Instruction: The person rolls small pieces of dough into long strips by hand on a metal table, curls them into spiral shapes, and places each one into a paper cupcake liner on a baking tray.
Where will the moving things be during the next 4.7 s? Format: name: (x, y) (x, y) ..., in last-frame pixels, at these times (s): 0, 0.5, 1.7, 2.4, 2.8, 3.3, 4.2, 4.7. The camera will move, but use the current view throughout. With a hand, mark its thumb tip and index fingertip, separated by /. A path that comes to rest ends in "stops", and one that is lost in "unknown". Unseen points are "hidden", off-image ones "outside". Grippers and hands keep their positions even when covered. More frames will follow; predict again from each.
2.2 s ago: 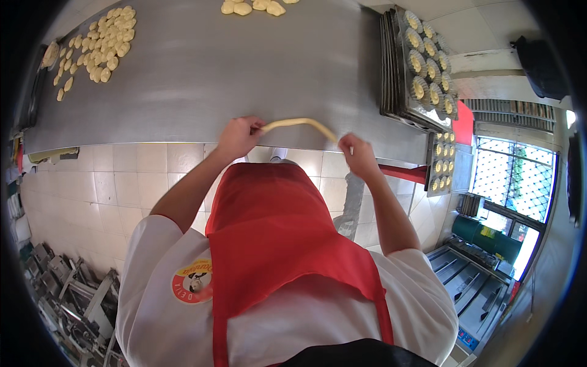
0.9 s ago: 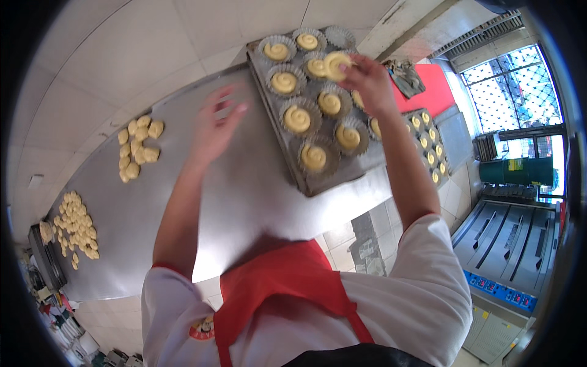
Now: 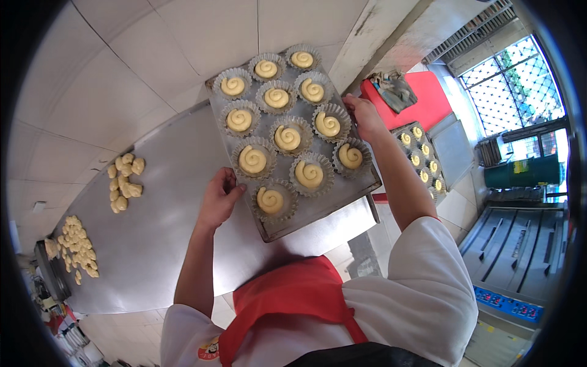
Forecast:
metal baking tray with fluted liners: (290, 138) (327, 173) (405, 164) (401, 184) stops
piece of yellow dough: hidden hidden hidden hidden hidden (129, 222) (158, 281) (164, 277)
left hand: (243, 188)/(236, 184) (280, 216)/(272, 207) (398, 191)/(380, 185) (230, 309)/(249, 282) (164, 295)/(148, 292) (136, 250)/(138, 243) (195, 299)/(185, 279) (187, 250)/(176, 229)
right hand: (347, 95)/(336, 100) (395, 119)/(377, 127) (431, 149)/(425, 153) (263, 325)/(242, 319) (152, 299)/(149, 307) (141, 217)/(140, 196) (189, 274)/(188, 254) (187, 249)/(182, 227)

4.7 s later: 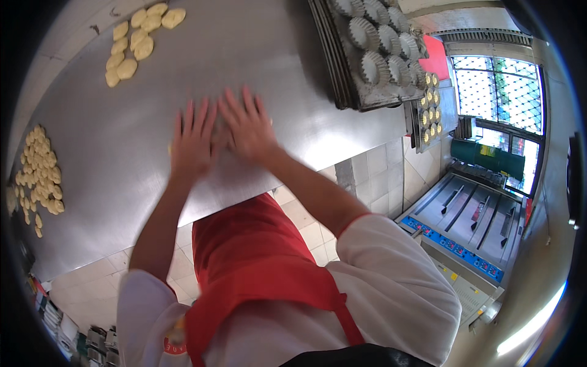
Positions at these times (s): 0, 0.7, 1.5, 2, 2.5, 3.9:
piece of yellow dough: (214, 160) (219, 151) (231, 251) (267, 186) (376, 73) (375, 70)
piece of yellow dough: hidden hidden hidden hidden (134, 66) (219, 110)
left hand: (220, 135)/(212, 104) (208, 171)/(188, 146) (229, 229)/(219, 224) (255, 183)/(265, 173) (174, 62)/(152, 51) (209, 187)/(192, 164)
right hand: (222, 132)/(222, 101) (246, 158)/(241, 130) (264, 272)/(255, 264) (277, 175)/(269, 166) (378, 73)/(377, 69) (213, 86)/(242, 53)

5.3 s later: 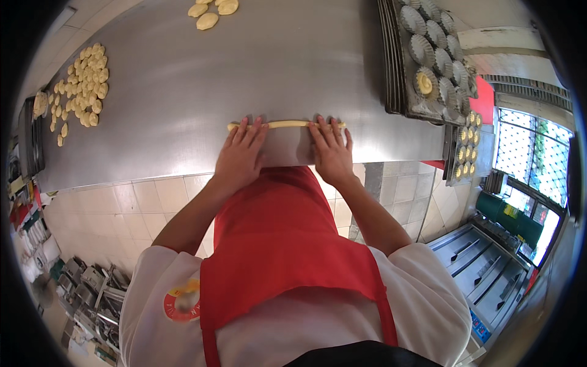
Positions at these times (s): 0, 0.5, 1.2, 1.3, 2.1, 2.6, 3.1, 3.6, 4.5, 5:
piece of yellow dough: (287, 124) (279, 177) (349, 136) (388, 109) (446, 91) stops
piece of yellow dough: (207, 20) (207, 20) (207, 20) (207, 20) (286, 81) (282, 90) (259, 117) (294, 125) (276, 199) (318, 183)
left hand: (264, 154)/(266, 127) (289, 176)/(286, 165) (342, 125)/(349, 110) (369, 92)/(374, 73) (286, 77)/(286, 64) (243, 137)/(236, 112) (305, 98)/(288, 72) (285, 144)/(281, 118) (281, 151)/(278, 142) (312, 167)/(317, 164)
right hand: (315, 142)/(315, 120) (314, 172)/(303, 165) (355, 142)/(358, 127) (394, 114)/(394, 105) (299, 89)/(307, 62) (265, 84)/(292, 53) (284, 110)/(301, 82) (305, 138)/(311, 107) (314, 194)/(306, 185) (343, 170)/(345, 157)

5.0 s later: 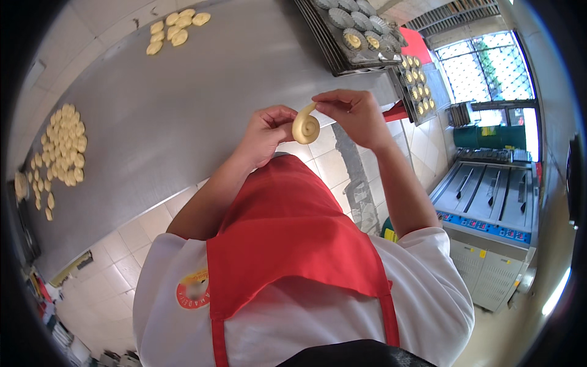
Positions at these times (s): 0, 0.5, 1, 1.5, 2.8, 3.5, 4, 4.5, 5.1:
piece of yellow dough: (305, 128) (383, 47) (391, 41) stops
piece of yellow dough: (201, 18) (201, 18) (194, 27) (261, 107) (263, 121) (254, 115) (280, 115) (308, 88) (337, 25)
left hand: (295, 122)/(298, 118) (331, 25)/(319, 18) (187, 32)/(192, 21) (261, 115)/(245, 111) (274, 149)/(259, 128) (217, 141)/(216, 133) (280, 138)/(271, 126) (296, 84)/(297, 77) (188, 43)/(174, 38)
right hand: (320, 107)/(317, 100) (391, 46)/(389, 45) (395, 42)/(395, 41) (270, 108)/(267, 100) (289, 139)/(281, 116) (300, 102)/(293, 92) (323, 89)/(316, 82) (323, 80)/(317, 77) (339, 25)/(338, 21)

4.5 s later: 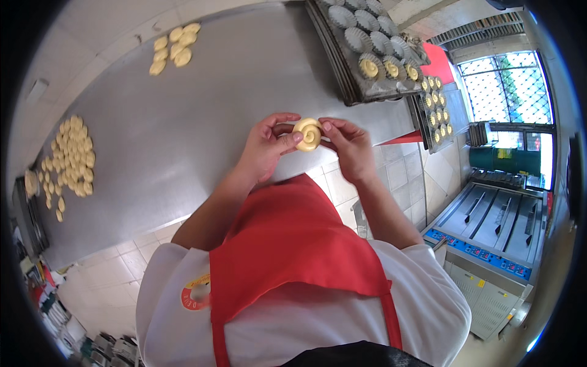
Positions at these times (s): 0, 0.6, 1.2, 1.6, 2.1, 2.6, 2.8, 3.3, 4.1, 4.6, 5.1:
piece of yellow dough: (308, 134) (351, 47) (354, 40) stops
piece of yellow dough: (182, 57) (184, 56) (250, 140) (243, 107) (258, 126) (243, 148) (250, 96) (249, 108) (258, 194) (299, 187) (337, 106)
left hand: (295, 131)/(298, 118) (191, 63)/(176, 58) (246, 150)/(238, 132) (214, 168)/(200, 153) (269, 174)/(259, 149) (280, 136)/(266, 114) (240, 70)/(220, 52) (228, 85)/(206, 68) (241, 164)/(234, 156) (295, 185)/(293, 175) (339, 97)/(339, 92)
right hand: (325, 125)/(319, 119) (354, 46)/(353, 40) (259, 144)/(258, 132) (234, 95)/(257, 66) (242, 129)/(248, 97) (268, 154)/(272, 127) (247, 73)/(260, 47) (260, 92)/(269, 66) (292, 207)/(284, 209) (307, 174)/(304, 162) (347, 105)/(342, 99)

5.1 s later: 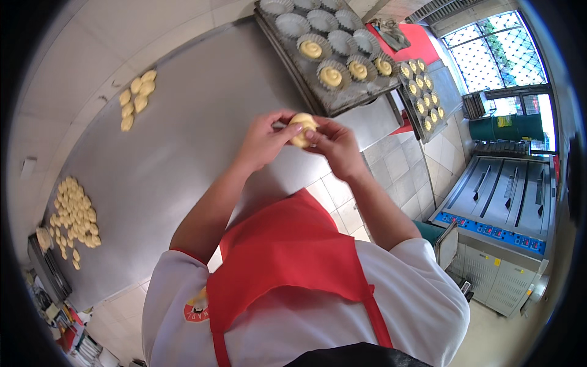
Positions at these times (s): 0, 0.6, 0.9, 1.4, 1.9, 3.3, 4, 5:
piece of yellow dough: (303, 129) (337, 44) (344, 46) stops
piece of yellow dough: (127, 123) (116, 135) (153, 122) (220, 195) (211, 187) (241, 179) (231, 290) (369, 46)
left hand: (299, 124)/(300, 117) (118, 132)/(105, 134) (159, 128)/(145, 120) (204, 212)/(191, 198) (258, 205)/(245, 177) (206, 207)/(204, 195) (247, 245)/(240, 242) (154, 107)/(147, 92)
right hand: (309, 131)/(306, 121) (346, 44)/(346, 37) (258, 132)/(254, 122) (233, 207)/(231, 178) (232, 190)/(233, 160) (280, 172)/(275, 158) (251, 277)/(242, 272) (370, 50)/(373, 46)

